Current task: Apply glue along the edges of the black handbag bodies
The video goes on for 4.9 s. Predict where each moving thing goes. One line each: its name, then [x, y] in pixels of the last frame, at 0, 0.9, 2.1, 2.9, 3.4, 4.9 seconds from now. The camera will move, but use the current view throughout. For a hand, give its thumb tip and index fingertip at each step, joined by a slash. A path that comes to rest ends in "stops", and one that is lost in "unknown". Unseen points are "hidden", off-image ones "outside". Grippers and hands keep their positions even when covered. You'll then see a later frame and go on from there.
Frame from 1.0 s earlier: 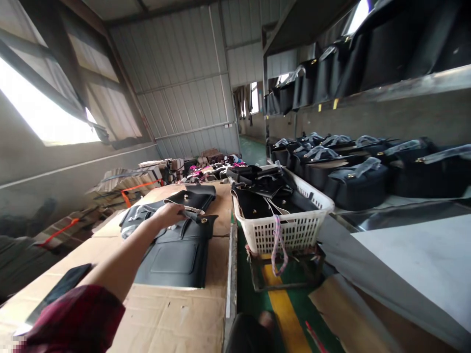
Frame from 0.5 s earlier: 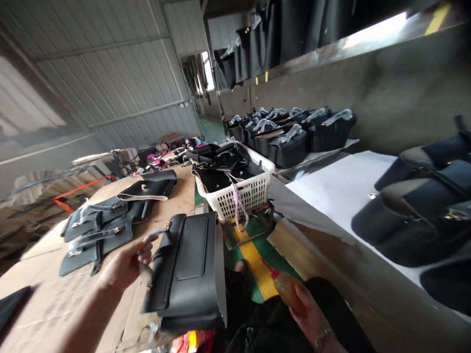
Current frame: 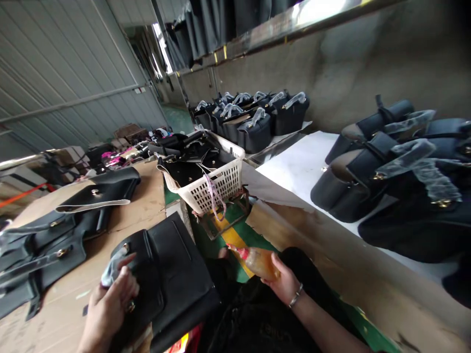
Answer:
black handbag body with wrapped handle: [168, 279] [153, 277] [155, 284] [161, 272] [157, 280] [147, 279]
amber glue bottle with red nozzle: [258, 262] [229, 234] [236, 253] [226, 233] [238, 266] [247, 268]
left hand: [130, 264]/[135, 253] [108, 268]/[125, 247] [103, 267]/[121, 251] [117, 266]/[135, 244] [116, 261]/[134, 246] [71, 271]/[100, 262]
right hand: [269, 255]/[264, 255] [232, 231]/[238, 230] [239, 246]/[243, 245] [228, 227]/[232, 227] [241, 257]/[243, 255] [251, 261]/[253, 259]

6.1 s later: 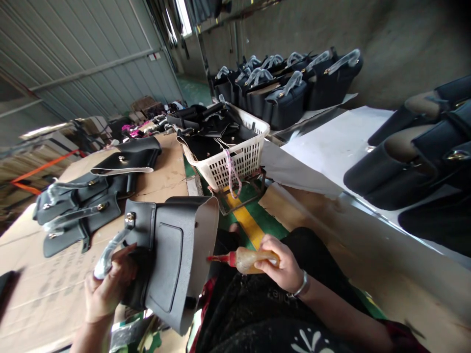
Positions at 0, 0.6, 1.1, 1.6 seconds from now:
amber glue bottle with red nozzle: [249, 261] [257, 251] [247, 283] [246, 289]
left hand: [121, 261]/[132, 246] [122, 255]/[135, 242] stops
right hand: [256, 259]/[263, 261] [264, 251]/[271, 253] [253, 280]/[260, 278] [252, 284]/[259, 280]

